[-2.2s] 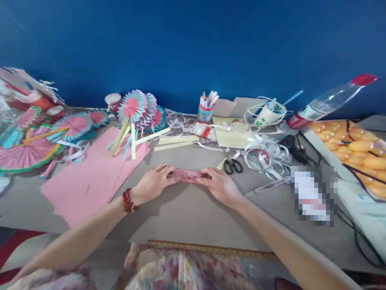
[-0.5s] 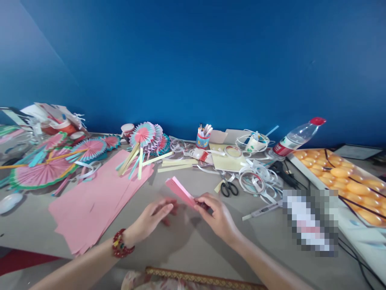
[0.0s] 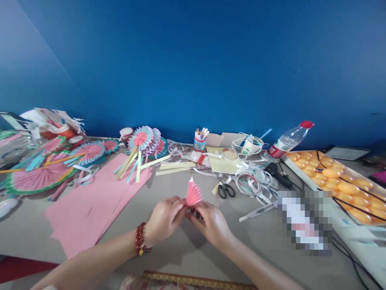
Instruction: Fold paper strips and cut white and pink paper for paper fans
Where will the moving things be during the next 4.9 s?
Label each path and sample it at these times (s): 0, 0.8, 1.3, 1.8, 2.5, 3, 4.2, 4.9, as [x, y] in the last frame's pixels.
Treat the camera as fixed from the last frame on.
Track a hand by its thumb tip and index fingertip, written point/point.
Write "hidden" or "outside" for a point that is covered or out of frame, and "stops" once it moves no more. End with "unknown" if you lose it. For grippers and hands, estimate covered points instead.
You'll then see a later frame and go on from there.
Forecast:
folded pink paper strip: [192, 197] [189, 200] [186, 203] [183, 201] stops
left hand: [186, 207]/[188, 208] [176, 200]/[179, 199] [173, 203]/[173, 205] [173, 195]/[173, 199] [172, 192]/[172, 195] [173, 197]/[171, 197] stops
right hand: [191, 213]/[189, 211] [199, 205]/[196, 206] [199, 208]/[198, 211] [195, 202]/[197, 204] [195, 199]/[197, 202] stops

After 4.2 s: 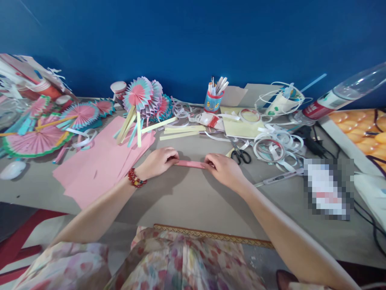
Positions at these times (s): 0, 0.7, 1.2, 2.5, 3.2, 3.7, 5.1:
left hand: [178, 158]/[178, 162] [179, 159]/[177, 164] [179, 159]/[178, 164] [179, 160]/[177, 164] [179, 160]/[176, 164] [174, 163]/[190, 163] [172, 186]/[180, 164]
right hand: [205, 163]/[207, 166] [204, 164]/[207, 167] [204, 164]/[207, 167] [209, 165]/[212, 169] [209, 166]/[211, 168] [209, 170]/[202, 169] [215, 171]/[206, 168]

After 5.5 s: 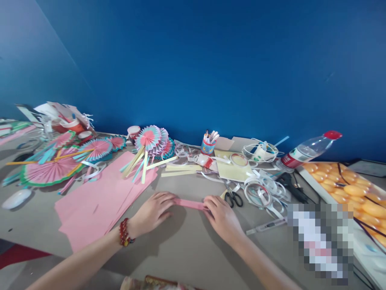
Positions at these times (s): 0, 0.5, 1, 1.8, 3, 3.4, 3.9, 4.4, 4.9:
folded pink paper strip: [191, 204] [191, 200] [184, 199] [198, 209] [185, 217] stops
left hand: [173, 212]/[179, 204] [170, 194]/[170, 190] [191, 208]/[193, 204] [182, 212]/[192, 203] [177, 214]/[183, 210] [171, 211]/[170, 210] [166, 210]/[166, 214] [165, 214]/[164, 217] [165, 214]/[164, 217]
right hand: [207, 208]/[204, 209] [208, 206]/[208, 208] [191, 216]/[194, 218] [202, 215]/[207, 190] [199, 220]/[196, 221] [202, 220]/[199, 222] [203, 221]/[201, 226] [206, 223]/[202, 227] [206, 224]/[202, 227]

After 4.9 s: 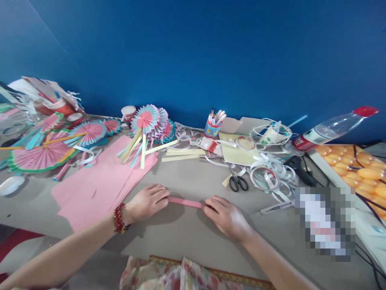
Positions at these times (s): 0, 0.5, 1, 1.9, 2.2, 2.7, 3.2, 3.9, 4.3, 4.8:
left hand: [167, 199]/[166, 202] [162, 203]/[168, 202] [160, 204]/[169, 202] [160, 204]/[168, 203] [160, 204]/[168, 203] [157, 203]/[168, 201] [162, 206]/[170, 201] [187, 237]/[191, 199] [185, 244]/[193, 202] [186, 247]/[193, 202]
right hand: [210, 209]/[205, 211] [210, 209]/[205, 211] [211, 207]/[205, 210] [211, 209]/[205, 210] [211, 210]/[205, 209] [215, 215]/[205, 208] [213, 213]/[204, 208] [211, 212]/[203, 208] [212, 213]/[203, 207] [204, 220]/[200, 201]

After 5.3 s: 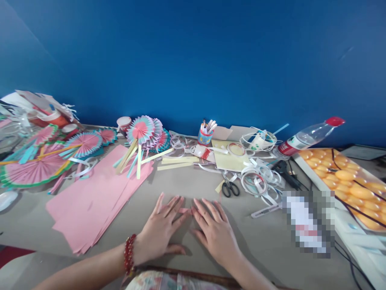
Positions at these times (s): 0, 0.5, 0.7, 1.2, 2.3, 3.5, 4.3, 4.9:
folded pink paper strip: [186, 211] [189, 212] [190, 211] [183, 211] [181, 210] [178, 212] [188, 204] [185, 198]
right hand: [193, 227]/[191, 208] [203, 228]/[196, 207] [201, 229]/[196, 208] [201, 228]/[196, 209] [197, 214]/[193, 207] [190, 217]/[189, 211] [198, 207]/[197, 209] [198, 202]/[200, 205]

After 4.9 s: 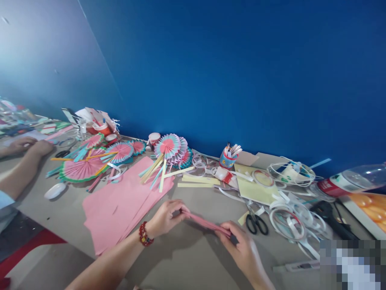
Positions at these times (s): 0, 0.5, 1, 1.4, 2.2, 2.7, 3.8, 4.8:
folded pink paper strip: [205, 223] [206, 224] [204, 225] [206, 228] [202, 233] [203, 240] [203, 245] [204, 236]
left hand: [189, 215]/[188, 217] [185, 212]/[186, 214] [190, 221]/[193, 217] [191, 220]/[194, 224] [196, 231]/[201, 233] [198, 239]/[198, 241] [200, 245]/[198, 245] [197, 231]/[195, 234]
right hand: [220, 232]/[221, 236] [224, 235]/[223, 237] [223, 235]/[220, 232] [217, 237]/[214, 233] [212, 239]/[208, 236] [210, 243]/[206, 245] [207, 245]/[210, 255] [211, 239]/[213, 248]

